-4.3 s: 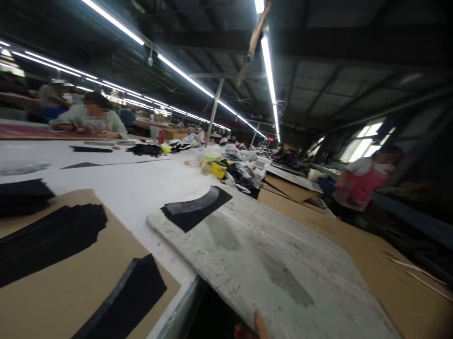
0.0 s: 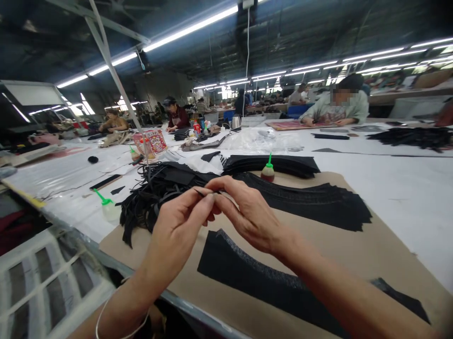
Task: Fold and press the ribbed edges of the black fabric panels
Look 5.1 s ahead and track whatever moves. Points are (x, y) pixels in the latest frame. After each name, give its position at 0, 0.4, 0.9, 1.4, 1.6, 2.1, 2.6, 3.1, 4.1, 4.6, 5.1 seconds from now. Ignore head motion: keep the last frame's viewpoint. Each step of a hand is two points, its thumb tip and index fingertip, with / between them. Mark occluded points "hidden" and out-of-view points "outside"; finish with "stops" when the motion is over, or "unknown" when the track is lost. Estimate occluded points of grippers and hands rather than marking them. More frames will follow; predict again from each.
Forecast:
narrow black fabric strip: (214, 192) (259, 147) (294, 320) outside (301, 291) (295, 282) stops
left hand: (216, 197)/(222, 205) (166, 156)/(171, 161) (281, 328)/(290, 293) (292, 314)/(290, 320) (281, 280)/(283, 285) (274, 270)/(278, 273) (275, 272)/(279, 276) (275, 273)/(280, 278) stops
right hand: (215, 196)/(208, 196) (282, 132)/(272, 174) unknown

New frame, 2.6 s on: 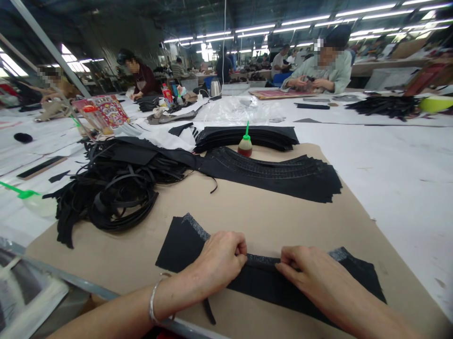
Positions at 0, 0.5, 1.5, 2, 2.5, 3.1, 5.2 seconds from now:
left hand: (240, 256)/(245, 260) (241, 257)/(246, 262) (246, 260)/(246, 262) (245, 259)/(247, 261) (242, 260)/(245, 262) (246, 263)/(266, 263) unknown
right hand: (284, 263)/(289, 277) (285, 263)/(289, 278) (286, 264)/(289, 280) (287, 264)/(288, 279) (286, 263)/(288, 277) (280, 264)/(285, 270) (347, 258)/(349, 262)

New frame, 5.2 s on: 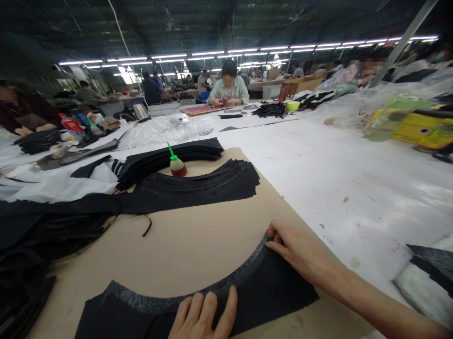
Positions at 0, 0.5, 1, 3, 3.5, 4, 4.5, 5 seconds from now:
narrow black fabric strip: (216, 295) (231, 290) (202, 308) (196, 302) (192, 304) (197, 300) stops
right hand: (271, 241)/(273, 243) (267, 254)/(265, 247) (223, 311)/(202, 305) unknown

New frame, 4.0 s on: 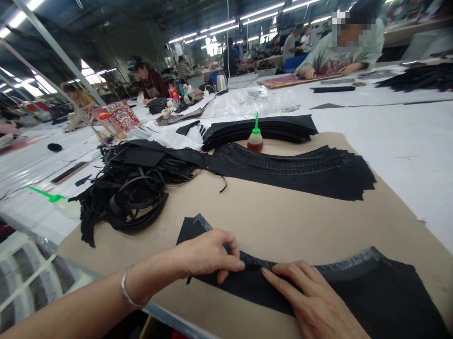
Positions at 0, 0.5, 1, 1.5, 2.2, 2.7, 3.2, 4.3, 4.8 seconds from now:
narrow black fabric strip: (275, 270) (274, 271) (273, 272) (272, 272) (262, 270) (254, 267) (254, 267) (237, 259) (234, 257)
left hand: (239, 270)/(235, 267) (232, 262)/(231, 267) (231, 257)/(231, 262) (231, 257)/(229, 261) (215, 242)/(214, 243) (214, 239)/(212, 237) (217, 240)/(212, 237) (203, 230)/(204, 226) (200, 229)/(203, 229)
right hand: (299, 297)/(261, 274) (301, 297)/(261, 272) (301, 296)/(263, 273) (302, 298)/(264, 276) (265, 289)/(238, 263) (266, 284)/(238, 264) unknown

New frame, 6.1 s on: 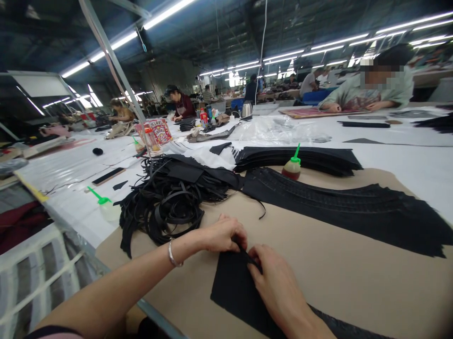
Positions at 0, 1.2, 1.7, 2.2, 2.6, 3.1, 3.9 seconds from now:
curved black fabric panel: (287, 318) (276, 314) (272, 309) (271, 311) (282, 318) (316, 336) (314, 338)
left hand: (239, 251)/(244, 252) (224, 264)/(241, 255) (224, 263)/(241, 254) (223, 267)/(239, 256) (218, 261)/(236, 259) (251, 272)/(265, 278) (254, 278)/(270, 283)
right hand: (255, 265)/(248, 262) (257, 273)/(238, 252) (255, 270)/(236, 247) (248, 272)/(233, 242) (262, 281)/(250, 245) (275, 289)/(266, 283) (283, 294)/(271, 296)

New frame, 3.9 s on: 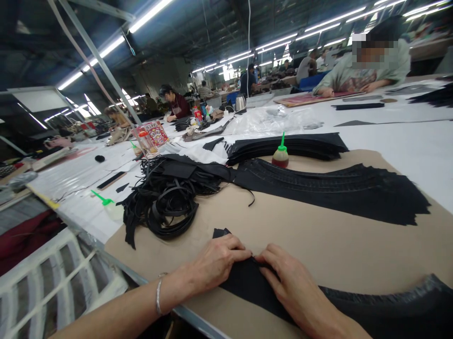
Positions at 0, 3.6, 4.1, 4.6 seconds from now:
curved black fabric panel: (294, 301) (221, 234) (221, 234) (284, 299)

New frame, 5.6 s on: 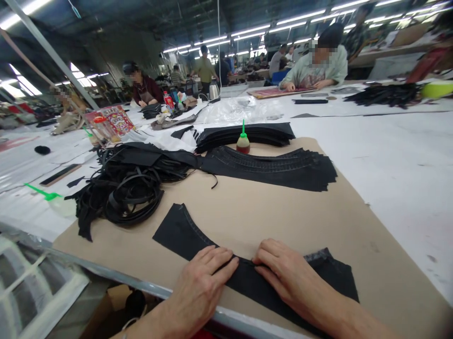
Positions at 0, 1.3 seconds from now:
curved black fabric panel: (246, 278) (250, 288)
left hand: (223, 273)/(241, 262) (245, 272)/(263, 268)
right hand: (258, 266)/(255, 273) (271, 278)/(269, 285)

